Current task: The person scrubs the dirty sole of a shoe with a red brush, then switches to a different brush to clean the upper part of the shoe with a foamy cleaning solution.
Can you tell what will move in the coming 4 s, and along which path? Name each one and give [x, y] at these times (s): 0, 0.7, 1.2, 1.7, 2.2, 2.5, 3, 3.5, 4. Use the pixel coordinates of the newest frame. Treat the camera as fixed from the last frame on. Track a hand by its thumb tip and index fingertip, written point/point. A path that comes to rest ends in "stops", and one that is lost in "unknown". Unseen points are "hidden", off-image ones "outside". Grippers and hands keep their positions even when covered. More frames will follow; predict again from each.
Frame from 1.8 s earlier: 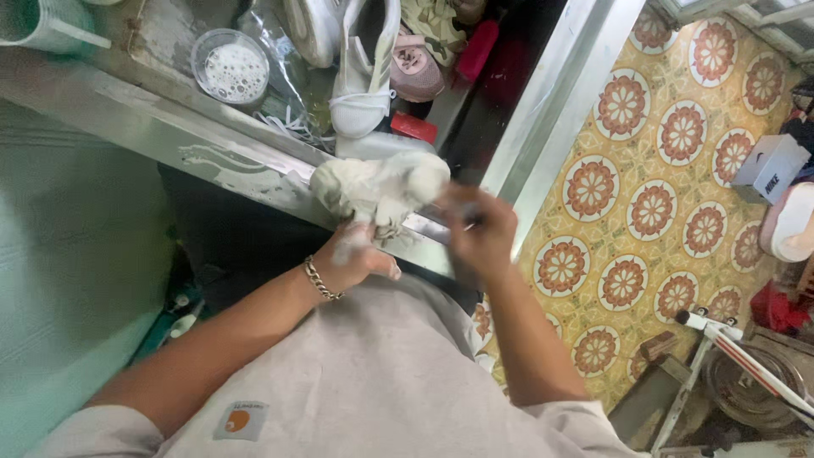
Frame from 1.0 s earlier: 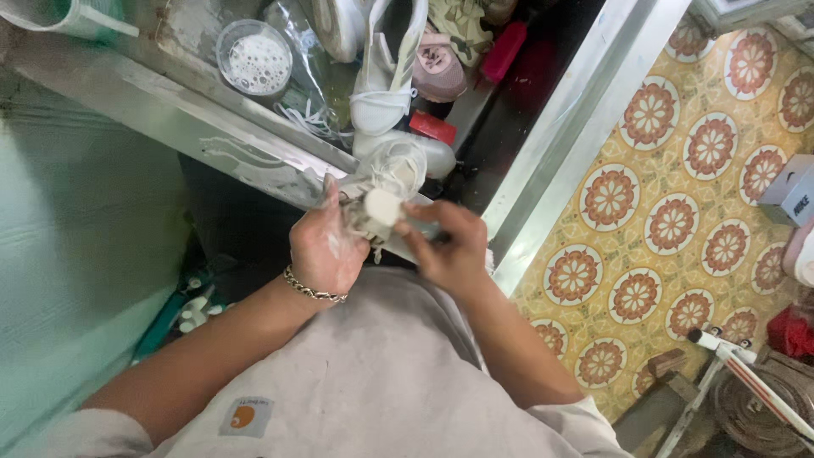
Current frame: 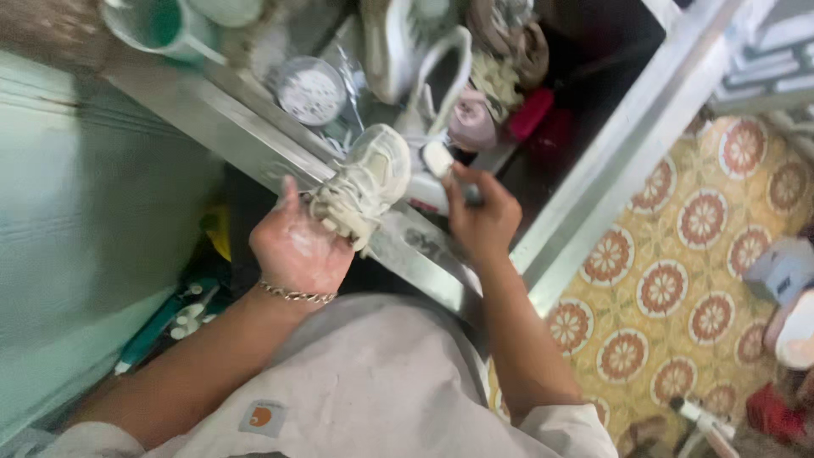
small cream lace-up sneaker: [361, 186] [287, 143] [424, 180] [431, 182] [417, 188] [411, 188] [411, 181] [417, 192] [430, 200]
white brush with dark bristles: [452, 173] [346, 87] [448, 216] [448, 224] [478, 189] [472, 187] [418, 229] [467, 193] [486, 192]
left hand: [291, 176]/[325, 170] [200, 146]/[249, 126] [382, 180]/[400, 171] [393, 167]/[419, 161] [392, 162]/[399, 142] [388, 154]/[398, 142] [380, 154]/[392, 142] [401, 158]/[412, 154] [434, 172]/[445, 167]
right hand: [447, 181]/[457, 175] [345, 99]/[337, 79] [435, 224]/[449, 209] [440, 232]/[451, 226] [476, 194]/[482, 188] [469, 193]/[477, 191] [403, 239]/[420, 224] [458, 199]/[463, 195] [474, 198]/[486, 193]

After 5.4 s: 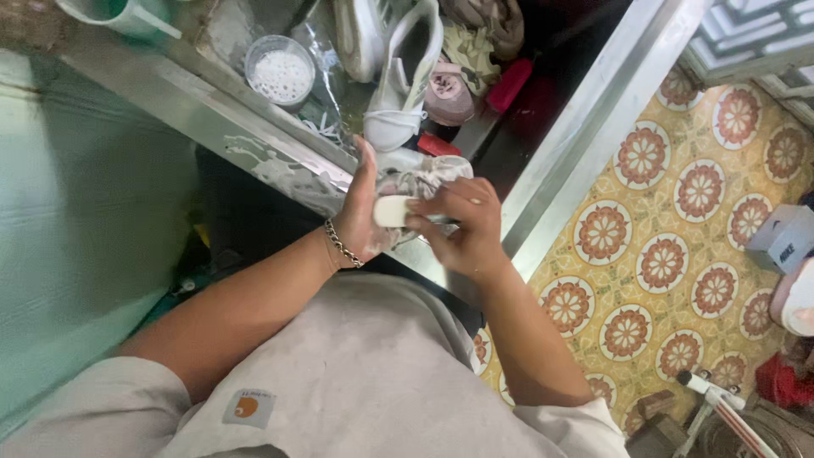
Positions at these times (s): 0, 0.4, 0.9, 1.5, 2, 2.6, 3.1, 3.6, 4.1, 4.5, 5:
small cream lace-up sneaker: [410, 188] [350, 168] [281, 150] [374, 195] [396, 214] [390, 229] [396, 230] [399, 232] [392, 235] [397, 233] [400, 178]
white brush with dark bristles: [413, 214] [467, 130] [300, 71] [389, 109] [485, 176] [454, 190] [470, 189] [462, 196] [446, 213] [461, 200] [482, 192]
left hand: [343, 124]/[427, 151] [403, 168]/[364, 219] [293, 153]/[267, 172] [364, 223]/[351, 206] [404, 231]/[412, 190] [425, 228]/[416, 183] [422, 233]/[420, 191] [426, 240]/[427, 194] [423, 239]/[419, 195] [429, 237]/[422, 192] [413, 218]/[406, 204]
right hand: [402, 221]/[414, 212] [465, 141]/[475, 131] [317, 85]/[317, 84] [397, 137]/[379, 123] [496, 184]/[483, 172] [441, 197]/[453, 184] [459, 194]/[471, 187] [448, 204]/[460, 189] [430, 216]/[445, 203] [449, 202]/[462, 191] [489, 194]/[494, 179]

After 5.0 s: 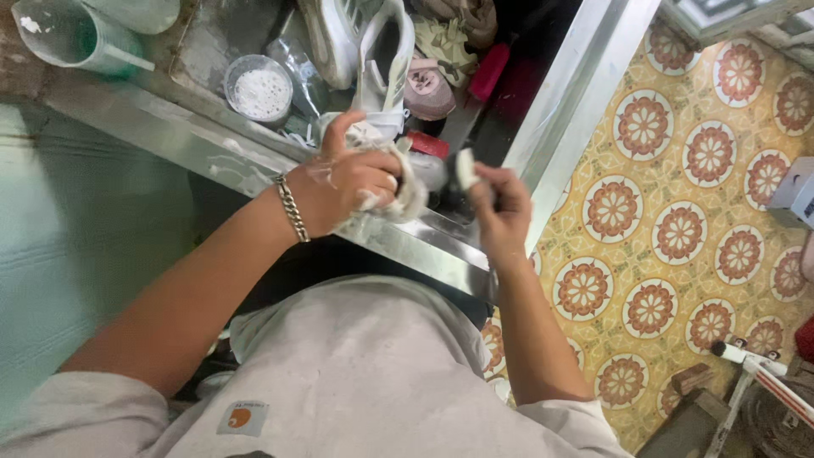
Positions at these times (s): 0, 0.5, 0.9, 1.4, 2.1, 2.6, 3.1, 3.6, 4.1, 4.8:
small cream lace-up sneaker: [382, 176] [351, 167] [349, 166] [348, 168] [347, 178] [349, 179] [341, 176] [340, 180] [334, 182] [325, 178]
white brush with dark bristles: [468, 181] [408, 214] [395, 223] [395, 217] [411, 200] [392, 220] [372, 226] [402, 191] [391, 191] [358, 215]
left hand: [398, 214]/[391, 201] [386, 207]/[374, 204] [380, 219]/[377, 214] [372, 223]/[374, 212] [380, 235]/[370, 205] [363, 228]/[376, 194] [350, 232]/[365, 198] [349, 236]/[362, 185] [343, 225]/[347, 191] [358, 232]/[337, 202]
right hand: [474, 182]/[479, 167] [396, 221]/[404, 202] [389, 226]/[395, 216] [386, 221]/[390, 223] [400, 205]/[406, 203] [383, 225]/[388, 222] [358, 234]/[370, 227] [394, 192]/[401, 190] [379, 196]/[386, 194] [350, 218]/[359, 211]

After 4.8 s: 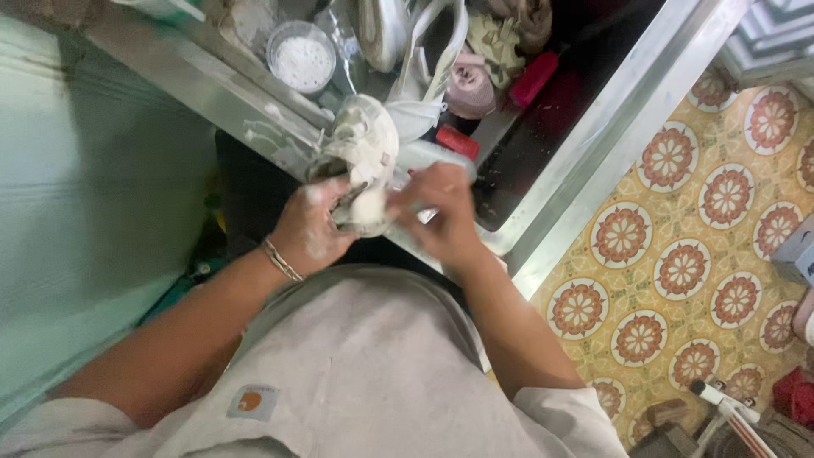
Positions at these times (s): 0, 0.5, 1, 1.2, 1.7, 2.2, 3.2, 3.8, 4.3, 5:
small cream lace-up sneaker: [361, 165] [360, 196] [371, 190] [375, 196] [379, 203] [382, 204] [399, 186] [391, 202] [384, 207] [367, 211]
white brush with dark bristles: [392, 210] [437, 165] [396, 212] [438, 178] [428, 190] [412, 191] [469, 173] [462, 170] [467, 177] [424, 182]
left hand: [386, 226]/[368, 192] [373, 231]/[330, 222] [381, 241]/[359, 233] [384, 246]/[368, 230] [380, 250]/[373, 246] [372, 255]/[372, 245] [386, 223]/[392, 215] [352, 229]/[361, 224] [373, 191]/[373, 175] [373, 181]/[368, 170]
right hand: [384, 212]/[393, 205] [434, 163]/[439, 154] [400, 210]/[409, 209] [421, 187]/[428, 186] [424, 194]/[428, 190] [416, 189]/[421, 184] [478, 174]/[478, 154] [429, 186]/[438, 184] [411, 196]/[437, 170] [379, 198]/[406, 184]

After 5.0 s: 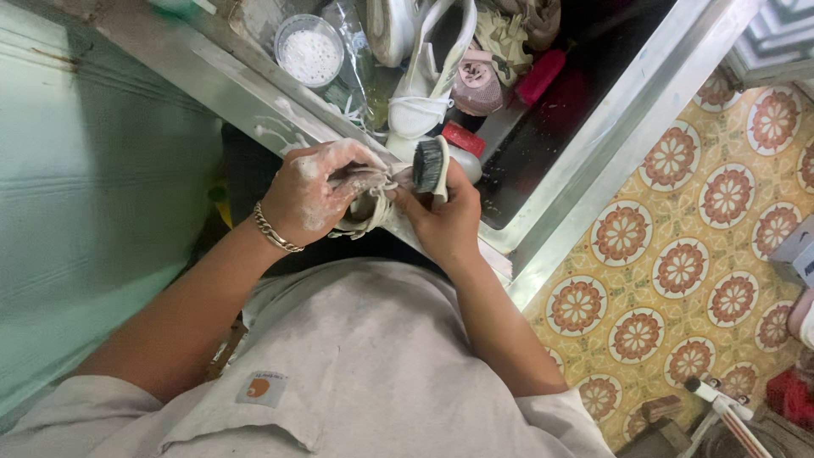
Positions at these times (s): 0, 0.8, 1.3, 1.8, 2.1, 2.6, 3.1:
white brush with dark bristles: [432, 176] [452, 192] [456, 196] [465, 175] [465, 168] [559, 171] [436, 191]
left hand: [383, 173]/[378, 163] [373, 171]/[369, 165] [391, 187]/[387, 174] [395, 176]/[392, 167] [399, 179]/[394, 158] [401, 197]/[397, 170] [398, 187]/[399, 172]
right hand: [387, 191]/[414, 177] [407, 209]/[418, 201] [414, 203]/[422, 194] [402, 183]/[421, 179] [404, 182]/[417, 181] [509, 148]/[521, 165] [398, 198]/[420, 181]

